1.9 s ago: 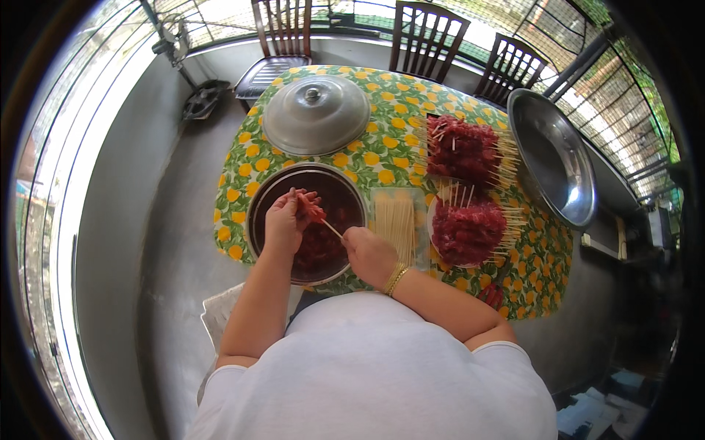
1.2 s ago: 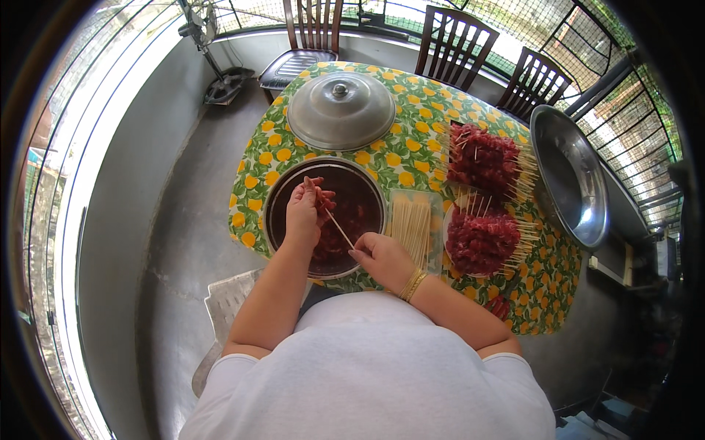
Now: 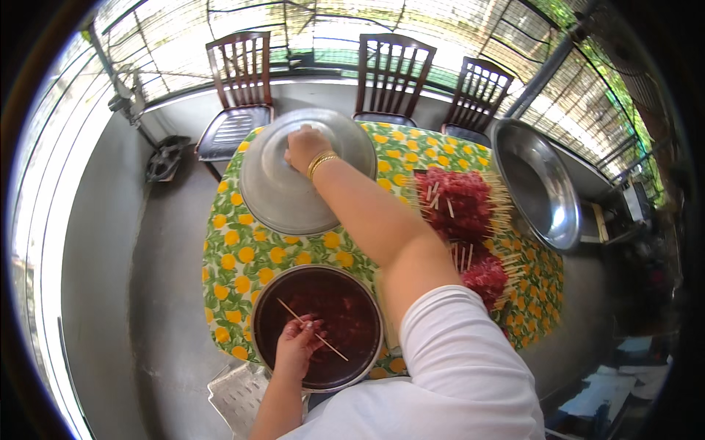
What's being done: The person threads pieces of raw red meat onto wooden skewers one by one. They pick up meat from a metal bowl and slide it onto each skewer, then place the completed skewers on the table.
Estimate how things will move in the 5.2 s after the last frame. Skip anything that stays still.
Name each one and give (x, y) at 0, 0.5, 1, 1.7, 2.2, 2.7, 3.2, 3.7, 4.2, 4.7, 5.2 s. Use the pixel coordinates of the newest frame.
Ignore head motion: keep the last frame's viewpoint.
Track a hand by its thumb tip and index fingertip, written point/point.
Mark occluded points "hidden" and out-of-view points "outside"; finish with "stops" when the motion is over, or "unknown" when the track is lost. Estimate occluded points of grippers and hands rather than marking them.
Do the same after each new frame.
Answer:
domed metal lid: (305, 172) (459, 199) (451, 211) (458, 212) stops
wooden skewer: (312, 329) (326, 314) (319, 314) (331, 303) (347, 304) (349, 315) (343, 331) (341, 332) (343, 334) stops
piece of raw red meat: (313, 328) (325, 313) (318, 311) (340, 304) (357, 317) (362, 326) (360, 340) (359, 341) (361, 343) (365, 341) (366, 337)
left hand: (310, 323)/(309, 316) (320, 308)/(322, 301) (308, 300)/(313, 296) (328, 293)/(336, 289) (340, 302)/(346, 297) (311, 304)/(310, 299) (298, 294)/(304, 290) (297, 300)/(292, 293) (293, 294)/(289, 289) (304, 299)/(300, 291) (298, 293)/(294, 289)
right hand: (292, 151)/(298, 143) (454, 170)/(465, 168) (433, 193)/(441, 188) (355, 334)/(359, 337) (366, 332)/(372, 335) (371, 341)/(377, 342) (372, 352)/(380, 351) (373, 352)/(380, 351) (375, 353)/(383, 351) stops

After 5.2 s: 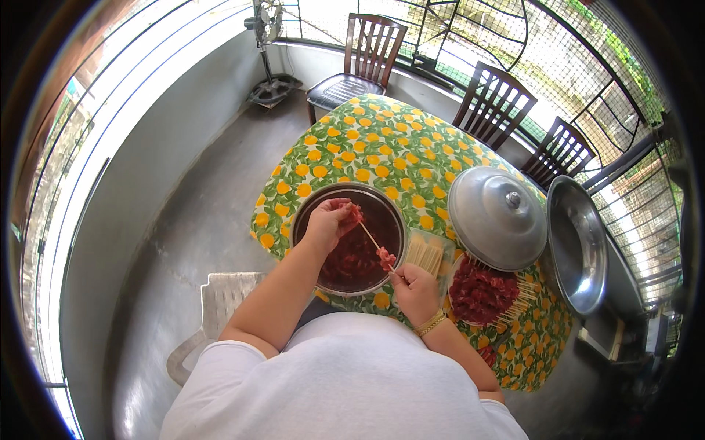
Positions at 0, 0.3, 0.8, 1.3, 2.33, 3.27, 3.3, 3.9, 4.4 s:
wooden skewer: (374, 243) (374, 243) (370, 244) (372, 246) (373, 240) (385, 227) (385, 228) (375, 233) (369, 238)
piece of raw red meat: (354, 213) (353, 210) (353, 210) (352, 214) (362, 215) (387, 234) (387, 233) (377, 238) (373, 244)
left hand: (351, 203)/(348, 201) (350, 201)/(348, 199) (344, 200)/(348, 196) (349, 203)/(351, 202) (357, 197)/(365, 205) (356, 255)/(365, 248) (352, 256)/(361, 249) (348, 215)/(349, 215) (345, 209)/(349, 203)
right hand: (391, 274)/(397, 278) (390, 277)/(395, 280) (387, 276)/(394, 280) (390, 277)/(396, 281) (384, 269)/(389, 272) (395, 259)/(396, 266) (395, 261)/(395, 266) (385, 263)/(385, 269) (385, 270)/(387, 275)

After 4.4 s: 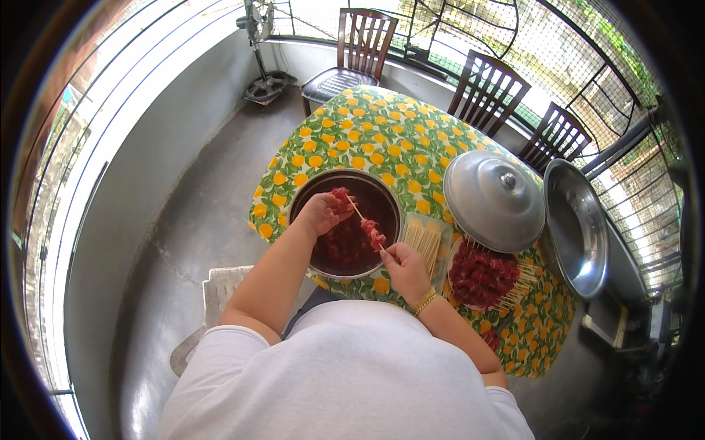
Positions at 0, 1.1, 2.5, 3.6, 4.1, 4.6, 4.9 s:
wooden skewer: (365, 222) (367, 220) (363, 223) (374, 213) (368, 215) (377, 215) (374, 217)
piece of raw red meat: (342, 199) (348, 192) (354, 201) (367, 202) (362, 206) (371, 204) (368, 207)
left hand: (341, 196)/(345, 190) (345, 184)/(346, 185) (346, 185)/(351, 187) (337, 230)/(344, 220) (328, 226)/(330, 218) (342, 213)/(349, 210) (343, 224)/(353, 207)

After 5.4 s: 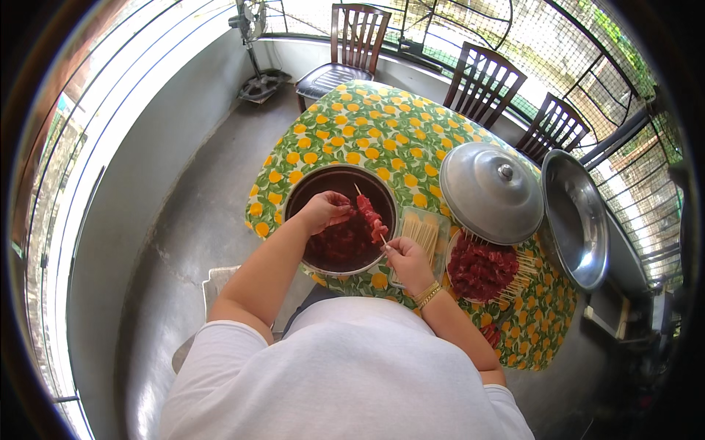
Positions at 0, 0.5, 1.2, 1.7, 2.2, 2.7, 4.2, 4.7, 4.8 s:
wooden skewer: (370, 216) (370, 217) (361, 223) (361, 222) (359, 223) (356, 219) stops
piece of raw red meat: (379, 232) (378, 233) (370, 240) (369, 237) (371, 238) (369, 236) (367, 230) stops
piece of raw red meat: (372, 219) (371, 221) (363, 227) (362, 224) (362, 227) (361, 223) (358, 219) stops
piece of raw red meat: (363, 205) (362, 206) (354, 214) (354, 211) (352, 215) (350, 210) stops
piece of raw red meat: (345, 211) (344, 213) (343, 192) (345, 193) (342, 194) (332, 186) (340, 187) stops
left hand: (347, 207)/(347, 203) (344, 206)/(345, 204) (340, 185)/(337, 181) (338, 187)/(339, 185) (335, 183)/(340, 184) (333, 176)/(335, 180) (331, 173)/(339, 174) stops

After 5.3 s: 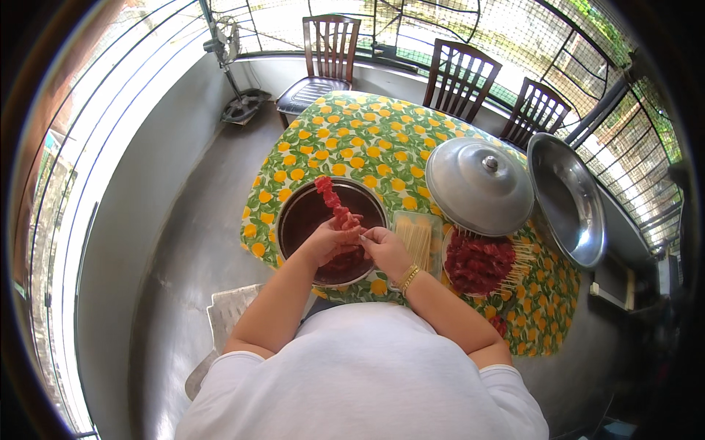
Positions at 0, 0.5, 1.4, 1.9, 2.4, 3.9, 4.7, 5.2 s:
wooden skewer: (340, 210) (351, 215) (489, 252) (490, 257) (487, 257) hidden hidden hidden
wooden skewer: hidden hidden hidden hidden hidden (397, 240) (364, 235) (359, 235)
piece of raw red meat: (350, 223) (365, 225) hidden hidden hidden hidden hidden hidden
piece of raw red meat: (332, 199) (346, 203) hidden hidden hidden hidden hidden hidden
left hand: (352, 222)/(355, 216) (339, 212)/(346, 209) (348, 228)/(352, 220) (345, 236)/(348, 228) (341, 242)/(345, 230) (327, 226)/(332, 211) (351, 246)/(354, 233) (336, 232)/(344, 228)
right hand: (361, 240)/(359, 243) (383, 240)/(381, 240) (517, 258)/(516, 256) (511, 263)/(516, 262) (419, 263)/(424, 265) (396, 258)/(394, 252) (368, 261)/(371, 261) (367, 263)/(369, 262)

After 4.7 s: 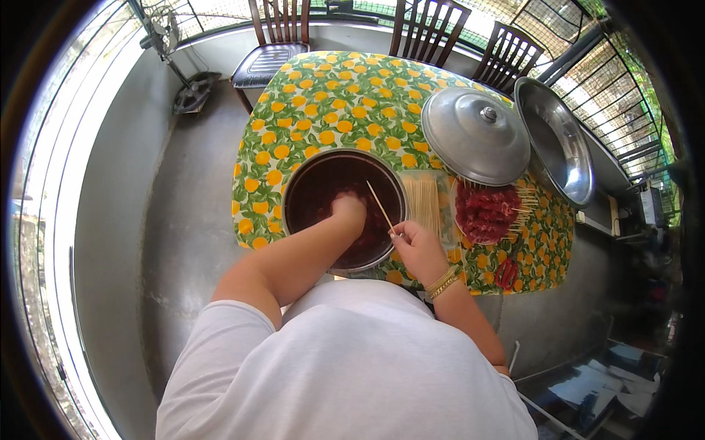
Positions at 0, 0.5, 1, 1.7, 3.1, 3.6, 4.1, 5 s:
wooden skewer: (381, 207) (375, 208) (363, 219) (365, 210) (364, 211) (361, 205) (383, 204) (379, 195)
piece of raw red meat: hidden (345, 205) (344, 189) (342, 182) (347, 183) (353, 181) (379, 199) (374, 190)
left hand: (356, 215)/(355, 201) (341, 207)/(347, 199) (339, 183)/(341, 182) (341, 178)/(337, 172) (336, 167)/(349, 176) (339, 163)/(353, 175) (374, 196)/(367, 195) (363, 187)/(365, 187)
right hand: (393, 234)/(394, 233) (391, 236)/(391, 233) (381, 243)/(382, 244) (384, 235)/(384, 235) (382, 234)/(382, 231) (378, 232)/(378, 230) (396, 229)/(396, 232) (399, 226)/(394, 229)

